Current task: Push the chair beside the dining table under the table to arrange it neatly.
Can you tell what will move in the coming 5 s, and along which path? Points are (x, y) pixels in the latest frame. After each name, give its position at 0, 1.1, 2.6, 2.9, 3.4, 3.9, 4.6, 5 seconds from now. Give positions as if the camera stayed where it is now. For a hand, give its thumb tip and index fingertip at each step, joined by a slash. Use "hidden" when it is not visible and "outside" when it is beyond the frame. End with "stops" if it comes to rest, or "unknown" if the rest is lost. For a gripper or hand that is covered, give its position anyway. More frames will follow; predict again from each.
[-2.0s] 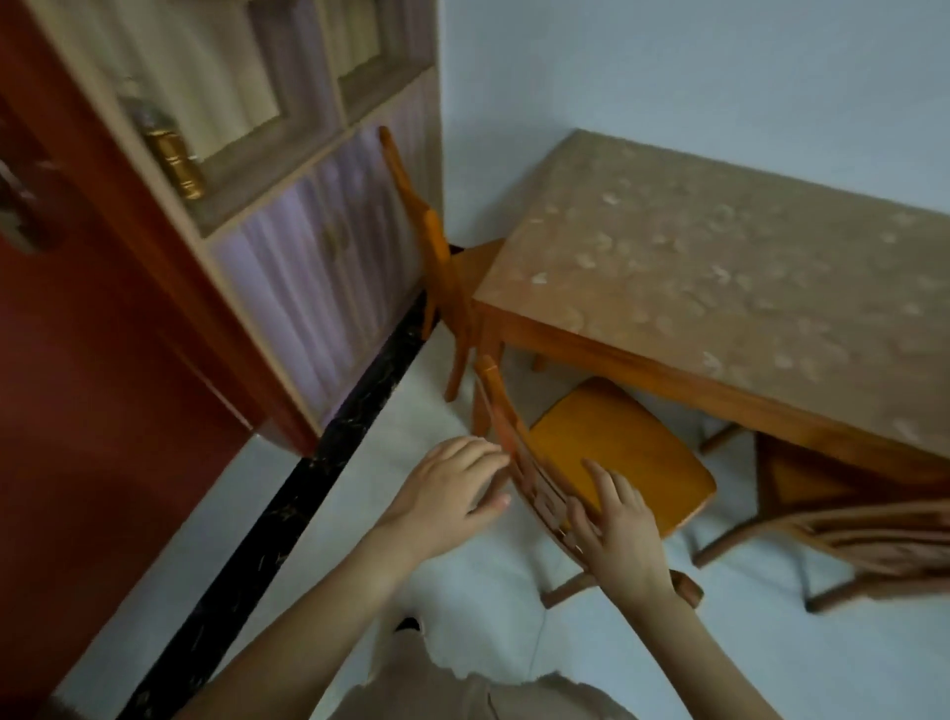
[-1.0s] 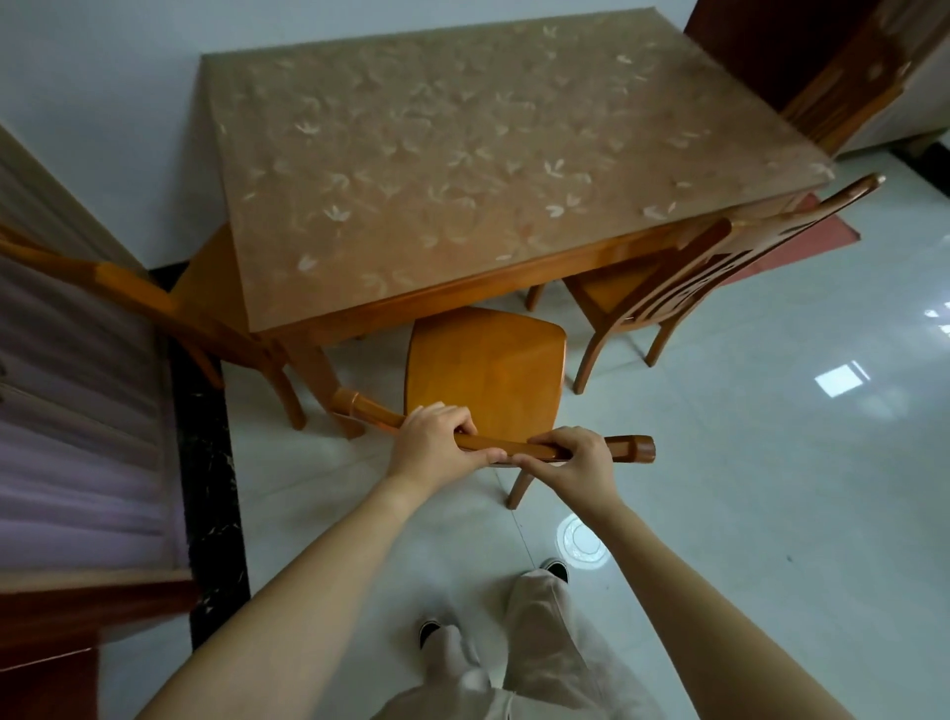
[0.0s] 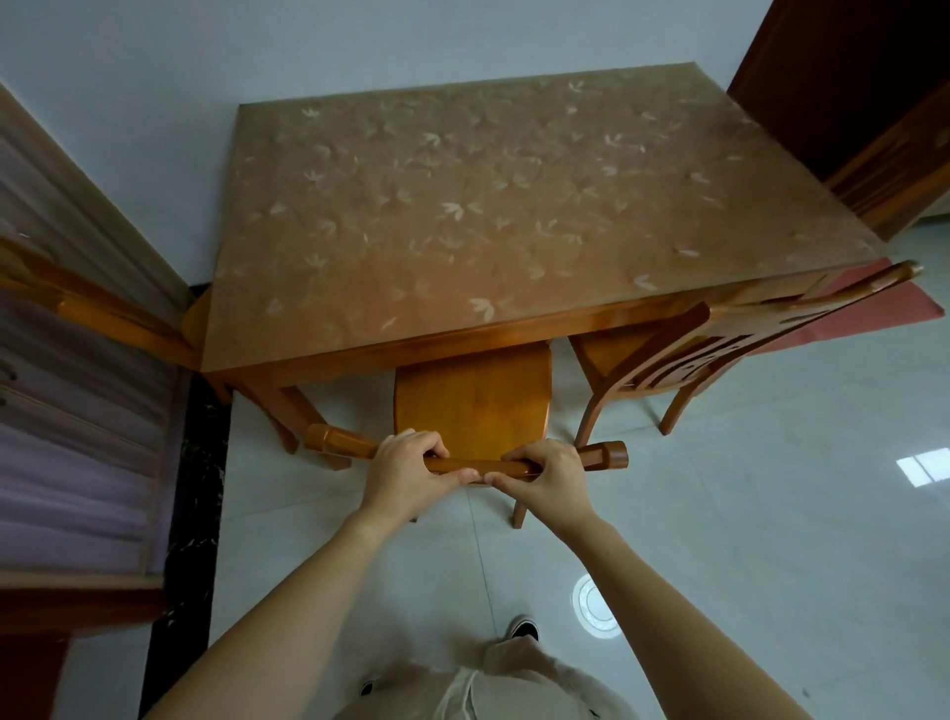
wooden dining chair: (472, 434) (460, 402) (487, 404) (467, 383) (443, 352) (433, 347) (417, 353) (425, 359)
left hand: (478, 469)/(446, 466) (441, 424)/(419, 410) (487, 420)/(456, 426) (457, 392)/(431, 399) (431, 352)/(406, 360) (417, 343)/(393, 351) (391, 353)/(366, 353) (398, 362)/(371, 364)
right hand: (485, 468)/(502, 467) (472, 416)/(493, 422) (535, 410)/(541, 404) (509, 388)/(518, 385) (477, 349)/(489, 348) (464, 341)/(490, 352) (442, 364)/(464, 358) (455, 358)/(470, 362)

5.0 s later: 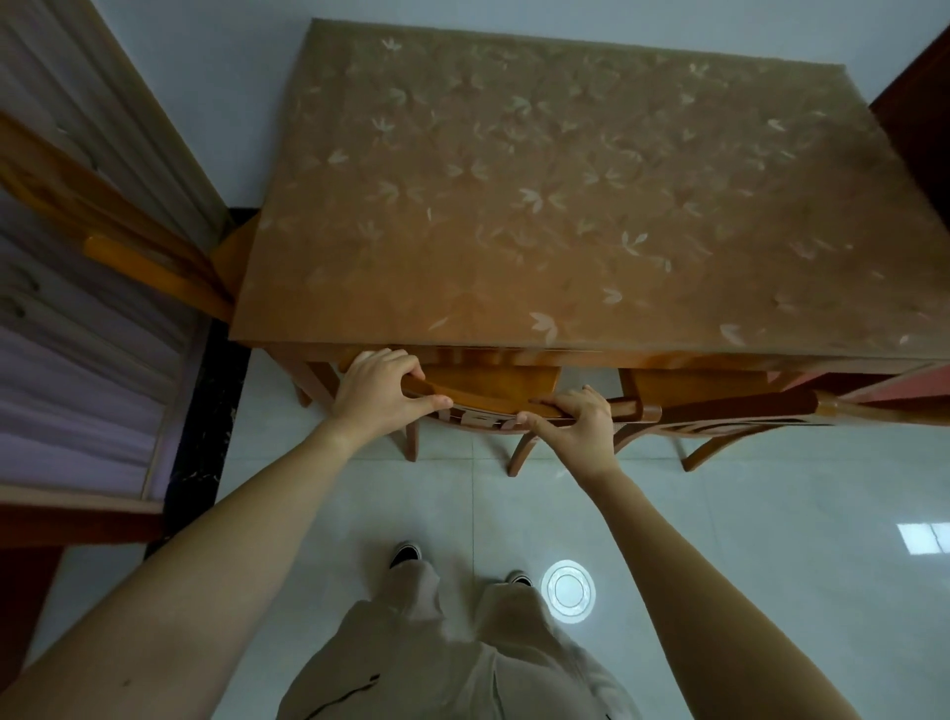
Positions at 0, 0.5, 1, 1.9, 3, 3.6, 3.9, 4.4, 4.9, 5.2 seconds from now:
wooden dining chair: (484, 401) (509, 394) (512, 405) (509, 406) (520, 412) stops
left hand: (453, 398)/(419, 386) (496, 392)/(462, 383) (509, 404)/(470, 402) (496, 410)/(468, 404) (884, 654)/(866, 609) outside outside outside outside outside
right hand: (520, 409)/(530, 407) (562, 395)/(571, 390) (575, 401)/(576, 393) (566, 408)/(570, 401) outside outside outside outside outside outside

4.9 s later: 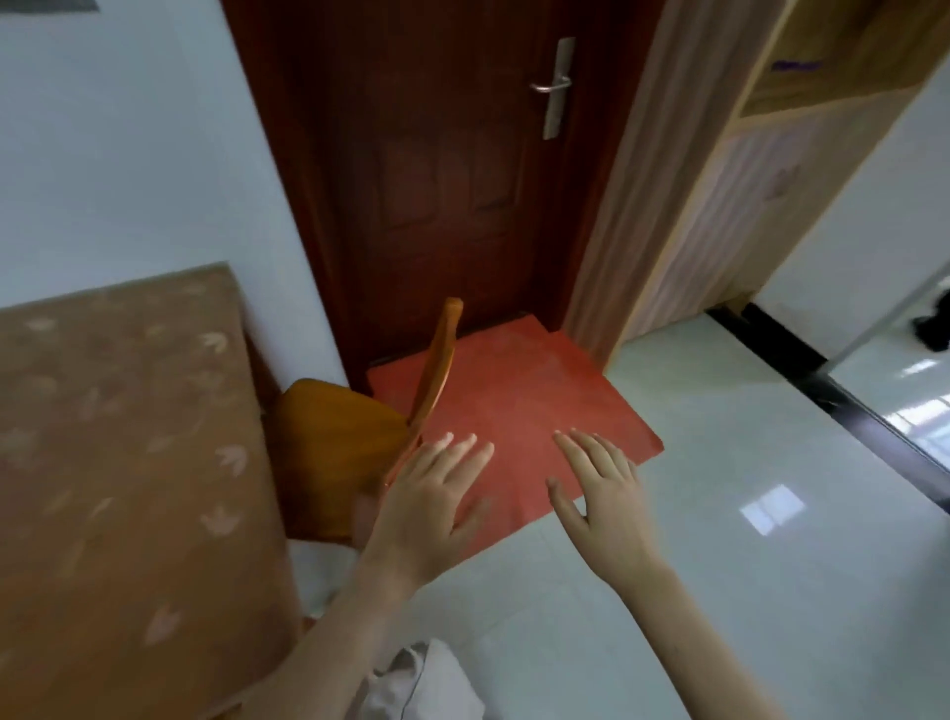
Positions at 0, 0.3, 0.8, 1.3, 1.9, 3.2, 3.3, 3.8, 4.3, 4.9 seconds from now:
wooden dining chair: (371, 445) (371, 445) (371, 445) (395, 396) (390, 397) (403, 376) (401, 379) (385, 386) (383, 378) (364, 352)
left hand: (488, 489)/(488, 444) (448, 396)/(440, 371) (422, 338)/(400, 334) (444, 368)/(428, 402) (437, 378)/(420, 413) (457, 344)/(441, 377) (454, 350)/(439, 383) (431, 351)/(423, 385) (428, 345)/(421, 383) (403, 297)/(400, 330)
right hand: (552, 477)/(556, 438) (493, 372)/(491, 347) (446, 319)/(427, 310) (455, 359)/(434, 366) (443, 363)/(436, 363) (462, 333)/(449, 335) (461, 340)/(450, 340) (434, 341)/(428, 339) (434, 334)/(426, 331) (403, 287)/(390, 294)

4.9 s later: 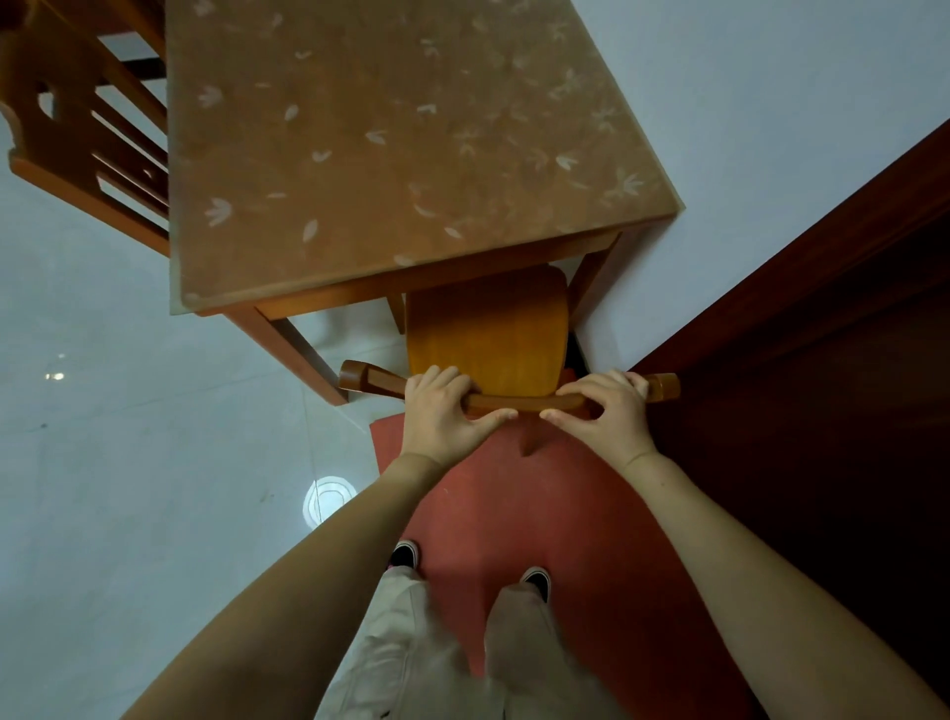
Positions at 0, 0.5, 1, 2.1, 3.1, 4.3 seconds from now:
wooden dining chair: (493, 368) (554, 355) (569, 360) (586, 300) (572, 254) (505, 281)
left hand: (514, 406)/(473, 404) (582, 376)/(539, 381) (548, 379)/(511, 379) (578, 304)/(541, 311) (564, 252)/(532, 259) (535, 459)/(511, 417)
right hand: (542, 408)/(555, 394) (607, 373)/(611, 360) (596, 373)/(598, 363) (624, 295)/(617, 288) (609, 238)/(603, 238) (632, 418)/(608, 377)

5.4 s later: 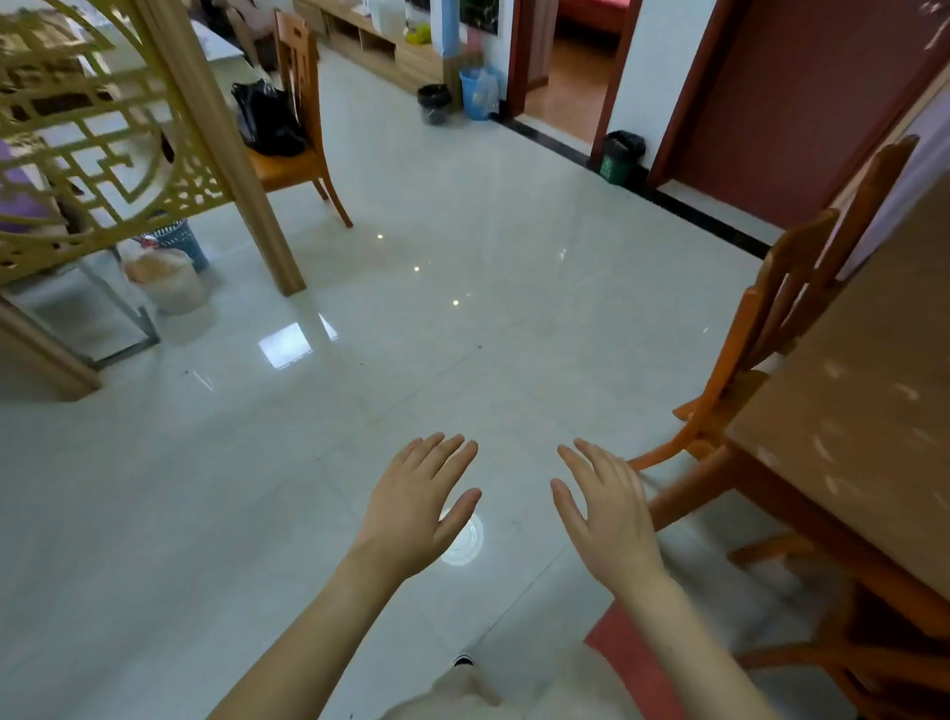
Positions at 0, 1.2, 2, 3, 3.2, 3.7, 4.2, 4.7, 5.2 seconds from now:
left hand: (473, 486)/(469, 452) (580, 162)/(577, 164) (738, 76)/(738, 82) (895, 52)/(897, 60) (922, 66)/(928, 72) outside outside outside outside
right hand: (559, 481)/(563, 454) (615, 177)/(619, 178) (768, 103)/(772, 109) (911, 73)/(914, 86) (947, 73)/(949, 90) outside outside outside outside

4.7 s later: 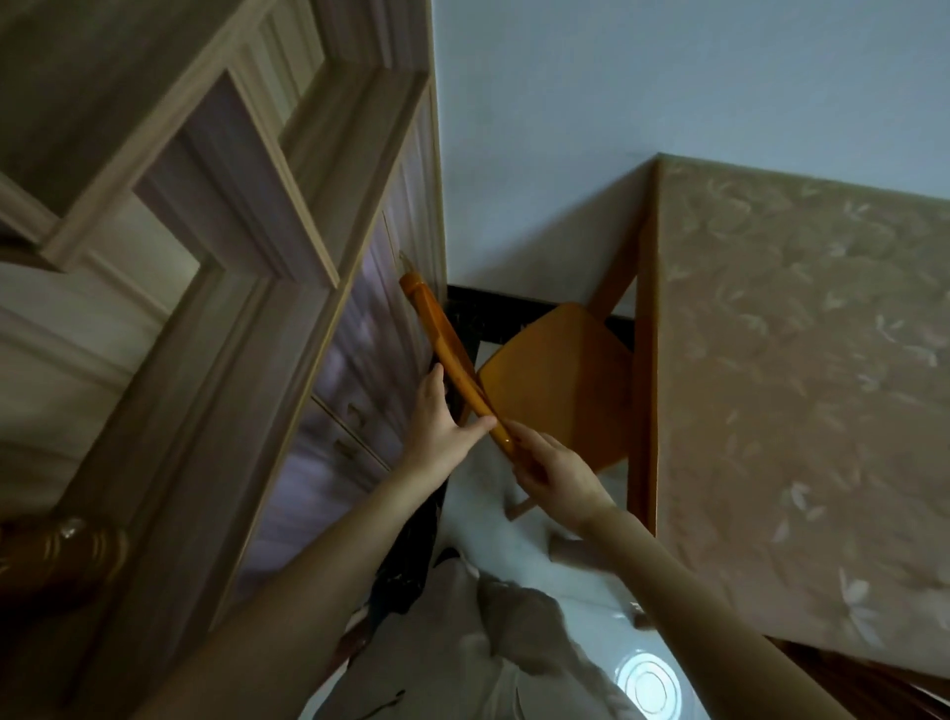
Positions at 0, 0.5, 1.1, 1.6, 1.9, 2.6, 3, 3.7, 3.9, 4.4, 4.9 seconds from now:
wooden dining chair: (512, 386) (515, 389) (521, 354) (530, 340) (533, 328) (535, 308) (539, 314) (543, 295) (540, 290) stops
left hand: (496, 417)/(438, 361) (499, 425)/(444, 365) (489, 371)/(455, 309) (499, 339)/(472, 277) (498, 311)/(476, 251) (499, 269)/(482, 218) (507, 282)/(486, 236) (508, 256)/(490, 215) (508, 253)/(492, 208) (510, 238)/(496, 195) (509, 233)/(495, 190)
right hand: (517, 467)/(506, 420) (522, 470)/(513, 434) (504, 417)/(500, 381) (502, 379)/(508, 346) (502, 353)/(510, 323) (500, 309)/(513, 286) (498, 340)/(512, 299) (499, 310)/(513, 268) (498, 303)/(512, 258) (495, 289)/(513, 250) (493, 285)/(512, 249)

